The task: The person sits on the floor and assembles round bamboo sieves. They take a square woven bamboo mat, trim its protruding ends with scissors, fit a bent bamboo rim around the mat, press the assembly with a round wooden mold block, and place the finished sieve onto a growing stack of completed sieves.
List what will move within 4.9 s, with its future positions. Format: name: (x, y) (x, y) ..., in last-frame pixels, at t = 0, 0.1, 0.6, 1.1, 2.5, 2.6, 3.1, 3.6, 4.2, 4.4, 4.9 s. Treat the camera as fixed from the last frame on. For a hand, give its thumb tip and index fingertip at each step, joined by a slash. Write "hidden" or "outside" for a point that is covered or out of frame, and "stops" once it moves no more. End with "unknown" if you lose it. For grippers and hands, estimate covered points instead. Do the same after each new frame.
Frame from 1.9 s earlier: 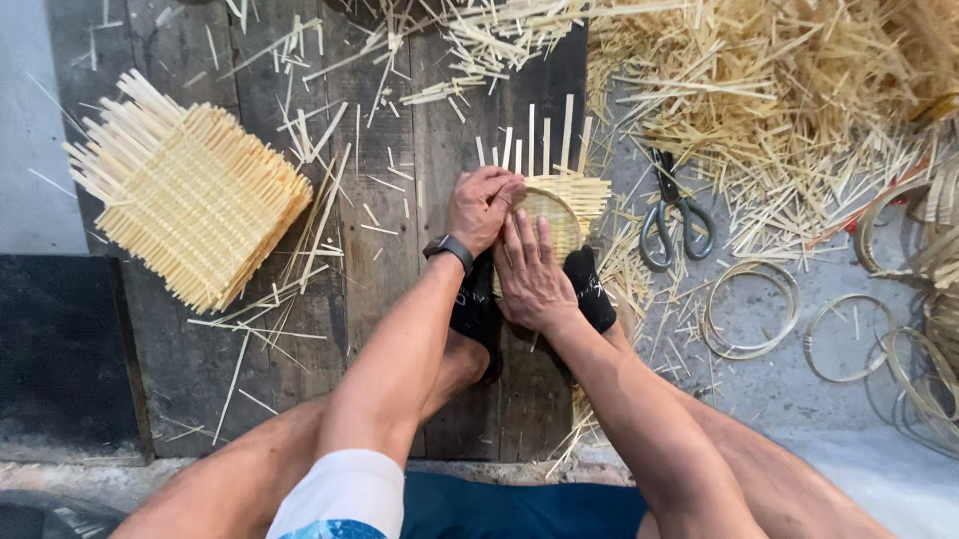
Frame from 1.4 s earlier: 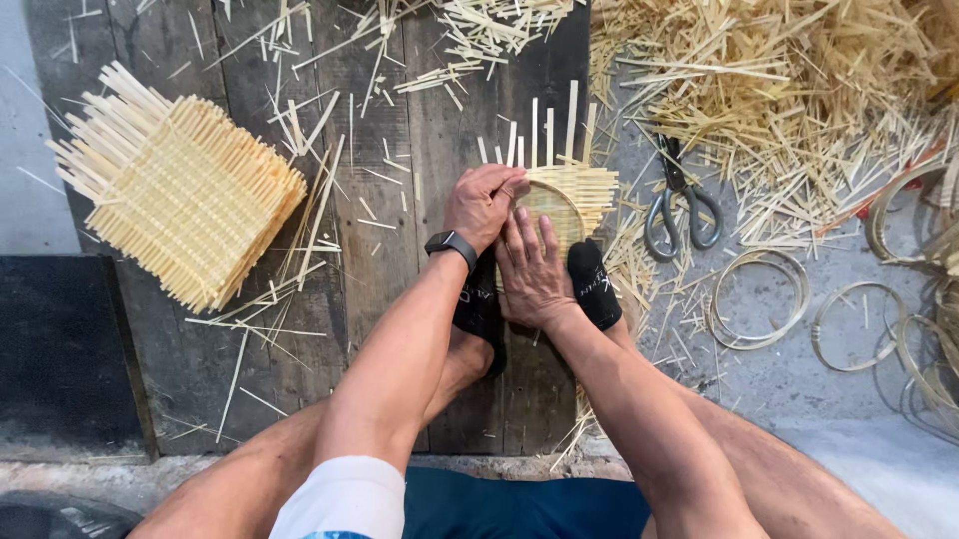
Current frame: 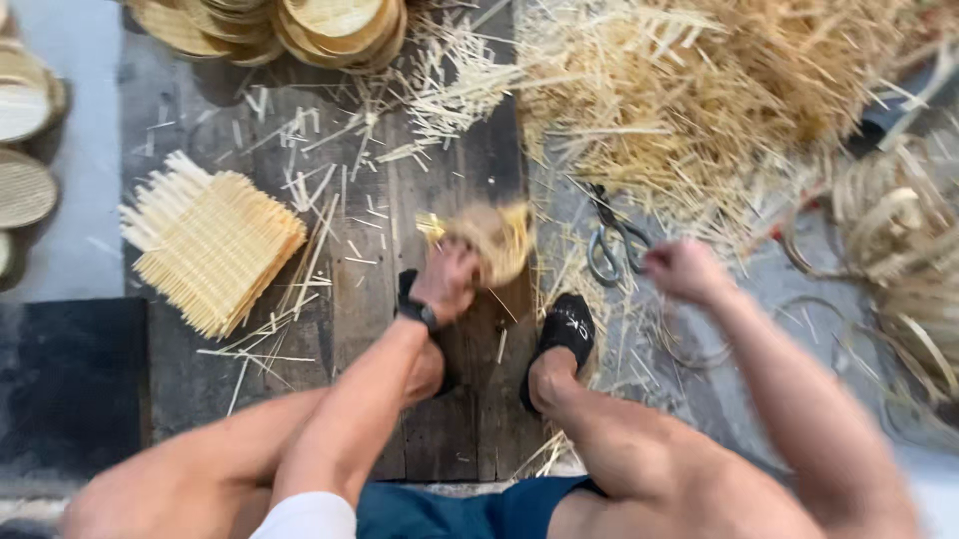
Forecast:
woven bamboo mat: (482, 247) (477, 260) (476, 264) (487, 261) (495, 273) (497, 274) (506, 265) (504, 265) (498, 259) stops
bent bamboo rim: (487, 247) (475, 260) (470, 263) (485, 260) (496, 272) (498, 273) (507, 264) (505, 266) (499, 259) stops
round wooden mold block: (485, 243) (474, 254) (473, 260) (485, 261) (496, 272) (498, 273) (507, 265) (506, 266) (499, 260) stops
large metal scissors: (611, 235) (611, 235) (613, 264) (569, 274) (562, 266) (559, 264) (566, 262) (569, 272) (575, 264) (561, 264) (565, 265)
left hand: (467, 287)/(474, 268) (456, 300)/(466, 292) (497, 284)/(467, 230) (503, 298)/(482, 237) (492, 302)/(518, 268) (489, 303)/(523, 272) (512, 291)/(490, 235) (508, 297)/(491, 238) (525, 280)/(474, 231) (526, 282)/(485, 232) (513, 295)/(501, 232)
right hand: (644, 265)/(644, 256) (611, 266)/(620, 251) (606, 309)/(613, 302) (540, 304)/(551, 310) (575, 287)/(602, 270) (576, 283)/(595, 268) (575, 281)/(604, 267) (576, 290)/(605, 287) (591, 282)/(612, 268) (575, 281)/(598, 266) (587, 281)/(602, 267)

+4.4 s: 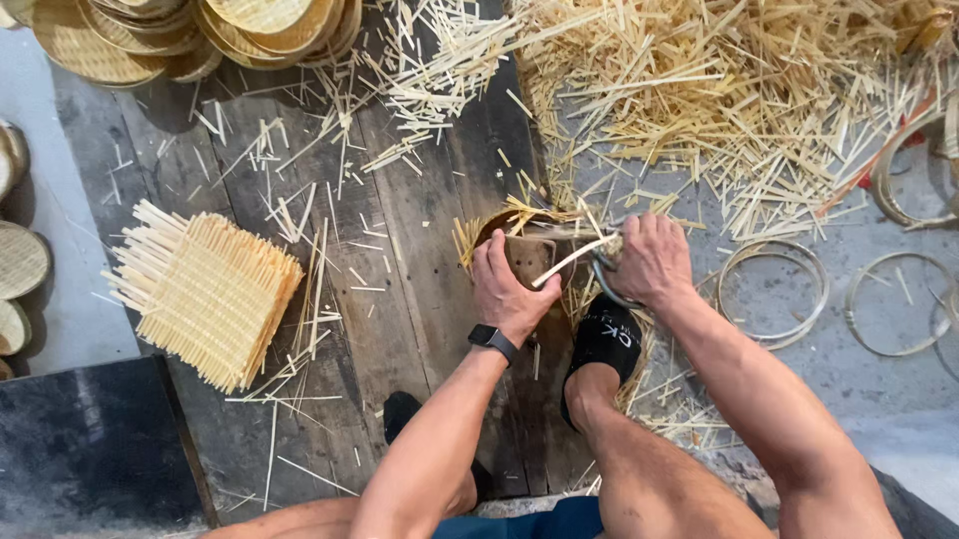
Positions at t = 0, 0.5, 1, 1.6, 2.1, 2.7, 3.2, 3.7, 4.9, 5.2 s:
woven bamboo mat: (520, 256) (515, 253) (513, 254) (516, 259) (516, 262) (522, 269) (532, 280) (528, 275) (522, 245) (524, 232)
bent bamboo rim: (521, 258) (515, 255) (513, 254) (516, 259) (516, 262) (522, 269) (532, 280) (528, 275) (522, 244) (524, 231)
round wooden mold block: (524, 260) (518, 259) (516, 256) (519, 262) (518, 263) (521, 271) (533, 283) (528, 278) (547, 257) (542, 242)
large metal scissors: (592, 244) (597, 243) (601, 241) (598, 244) (605, 241) (656, 213) stops
left hand: (554, 276)/(497, 227) (540, 293)/(516, 224) (540, 279)/(500, 221) (532, 293)/(515, 227) (514, 300)/(533, 238) (487, 228)/(474, 219) (512, 231)/(507, 230) (478, 262)/(477, 259) (517, 259)/(507, 233) (503, 235)/(504, 218)
right hand: (610, 258)/(637, 236) (624, 256)/(641, 235) (629, 249)/(642, 236) (617, 261)/(641, 236) (632, 257)/(645, 248) (651, 254)/(692, 234) (563, 260)/(568, 259) (566, 283)/(561, 286) (537, 271)/(546, 247) (533, 266)/(552, 243)

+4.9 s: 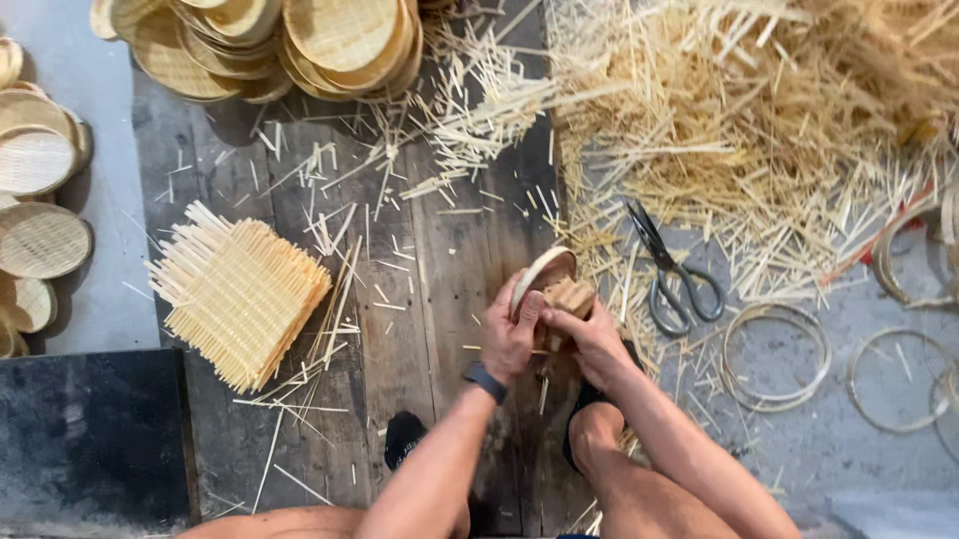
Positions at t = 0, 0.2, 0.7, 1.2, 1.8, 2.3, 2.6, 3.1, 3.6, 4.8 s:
woven bamboo mat: (541, 286) (544, 274) (460, 207) hidden hidden hidden hidden hidden hidden hidden
bent bamboo rim: (541, 284) (544, 273) (460, 207) hidden hidden hidden hidden hidden hidden hidden
round wooden mold block: (563, 299) (559, 285) (617, 301) (587, 307) (505, 310) (506, 294) (506, 294) (506, 294) (506, 294) hidden
woven bamboo mat: (240, 296) (240, 296) (240, 296) (240, 296) (240, 296) (231, 293) (299, 284) (312, 284) (264, 227) (509, 296)
thin bamboo strip: hidden (534, 348) (534, 348) (534, 348) (534, 348) (525, 359) (512, 345) (510, 339) (513, 338) hidden
left hand: (535, 298)/(528, 274) (525, 274)/(525, 259) (397, 159)/(425, 172) (494, 210)/(498, 216) (362, 304)/(321, 274) (281, 307)/(273, 305) (338, 288)/(333, 278) (373, 317)/(324, 278) (336, 295)/(322, 259) (411, 300)/(380, 281)
right hand: (551, 311)/(560, 291) (548, 307)/(567, 288) (645, 301)/(619, 283) (615, 307)/(596, 288) (544, 312)/(541, 313) (561, 312)/(553, 321) (571, 305)/(562, 309) (578, 304)/(567, 313) (594, 285)/(574, 290) (708, 354)/(732, 349)

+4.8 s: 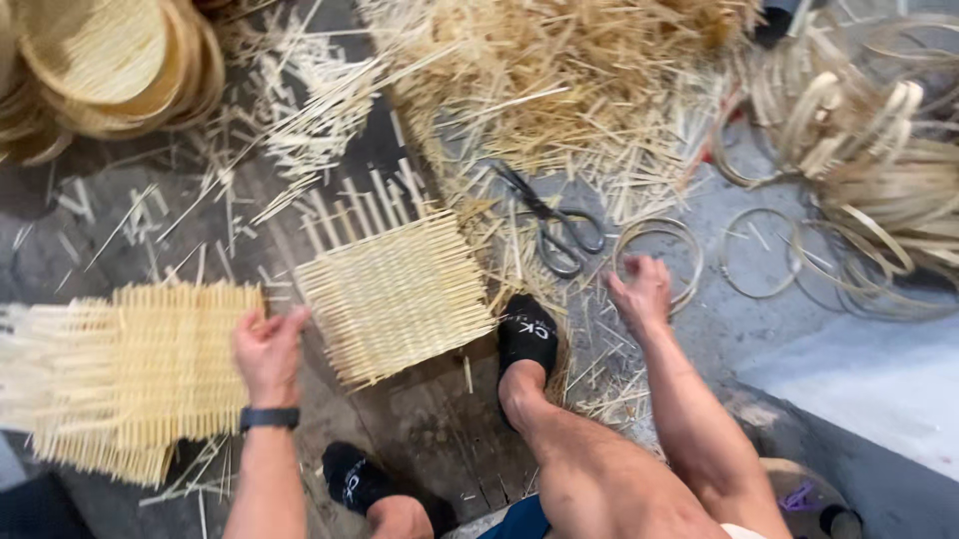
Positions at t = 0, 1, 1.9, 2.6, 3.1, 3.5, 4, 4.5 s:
woven bamboo mat: (396, 295) (396, 295) (396, 295) (396, 295) (396, 295) (396, 295) (385, 257) (398, 250)
bent bamboo rim: (656, 265) (491, 281) (431, 273) (419, 261) (433, 245) (438, 240) (435, 257) (443, 264)
left hand: (304, 315)/(265, 307) (385, 237)/(391, 264) (319, 259)/(335, 264) (355, 278)/(349, 272) (363, 271)/(355, 267) (363, 270)/(357, 268) (372, 233)/(369, 225) (386, 222)/(392, 222)
right hand: (603, 274)/(620, 263) (493, 197)/(526, 236) (443, 226)/(445, 223) (446, 242)/(451, 233) (445, 228)/(451, 217) (449, 225)/(455, 215) (409, 322)/(390, 259) (405, 331)/(384, 280)

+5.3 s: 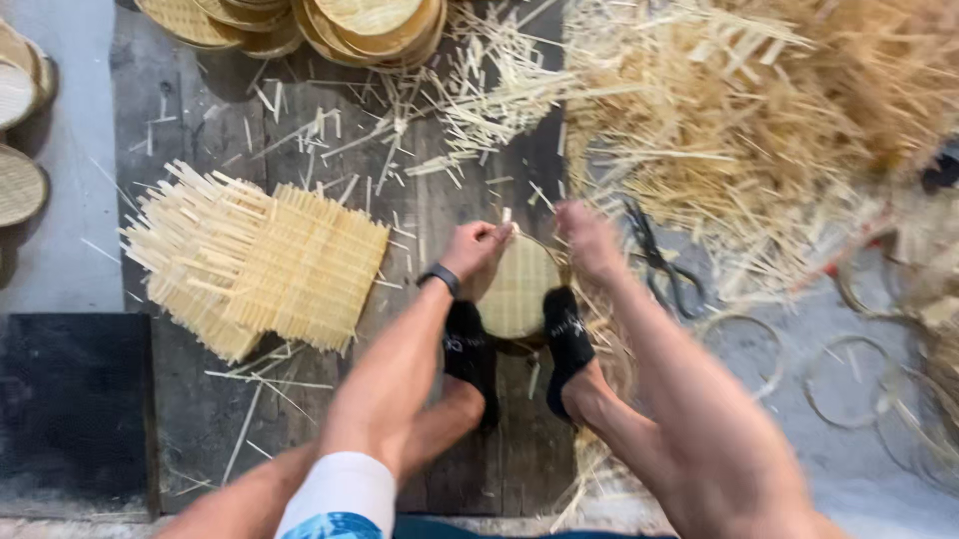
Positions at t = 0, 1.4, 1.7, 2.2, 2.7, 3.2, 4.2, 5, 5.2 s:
large metal scissors: (659, 262) (635, 296) (588, 318) (607, 307) (598, 320) (600, 308) (605, 299) (599, 294) (594, 292)
woven bamboo mat: (517, 284) (531, 289) (527, 288) (534, 290) (528, 297) (540, 296) (535, 295) stops
bent bamboo rim: (517, 284) (523, 289) stops
left hand: (510, 235)/(505, 229) (542, 325)/(523, 260) (545, 313)/(515, 267) (538, 320)/(536, 272) (533, 322)/(538, 277) (557, 320)/(519, 271) (548, 327)/(520, 275) (536, 331)/(515, 274) (547, 321)/(508, 268)
right hand: (568, 204)/(556, 211) (605, 324)/(615, 332) (573, 336)/(589, 354) (598, 318)/(626, 305) (578, 339)/(596, 351) (615, 328)/(638, 317) (617, 312)/(639, 296) (615, 300)/(633, 285) (602, 304)/(627, 283)

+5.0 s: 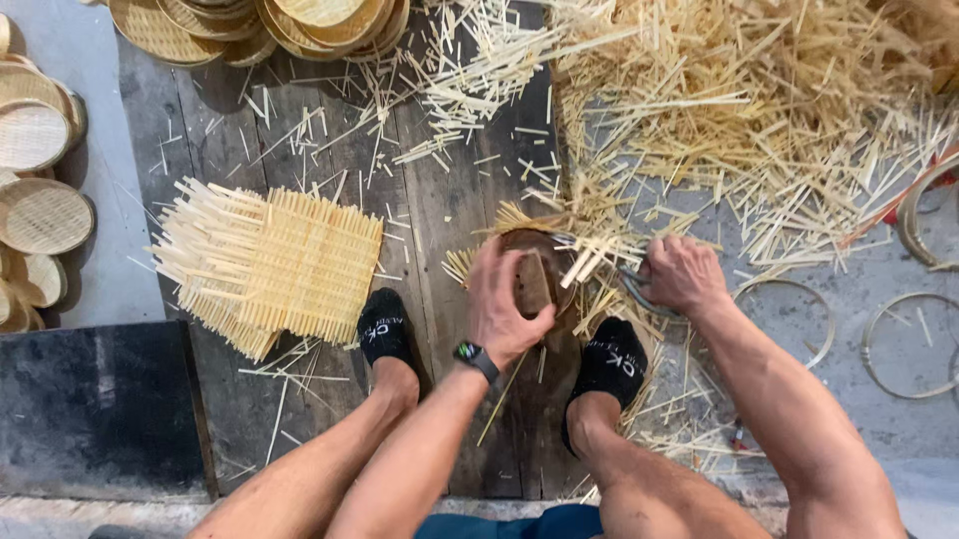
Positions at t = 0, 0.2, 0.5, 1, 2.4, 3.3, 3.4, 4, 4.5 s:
round wooden mold block: (530, 279) (534, 274) (531, 278) (534, 283) (539, 285) (552, 299) (554, 296) (549, 290) (544, 280)
large metal scissors: (617, 264) (612, 262) (619, 263) (603, 260) (605, 260) (687, 244) stops
woven bamboo mat: (529, 275) (531, 271) (529, 275) (534, 281) (537, 283) (552, 296) (555, 293) (549, 292) (542, 280)
bent bamboo rim: (529, 275) (531, 271) (529, 275) (534, 281) (537, 283) (552, 296) (555, 293) (549, 292) (542, 280)
left hand: (544, 310)/(515, 251) (556, 297)/(508, 246) (543, 306)/(527, 245) (528, 311)/(550, 255) (535, 320)/(560, 264) (542, 246)/(536, 241) (527, 241)/(521, 235) (503, 282)/(498, 277) (516, 304)/(522, 302)
right hand: (637, 269)/(657, 250) (622, 274)/(649, 249) (628, 273)/(657, 253) (622, 276)/(648, 251) (634, 274)/(651, 251) (588, 278)/(594, 277) (591, 278)/(606, 267) (591, 296)/(591, 301) (576, 309)/(572, 314)

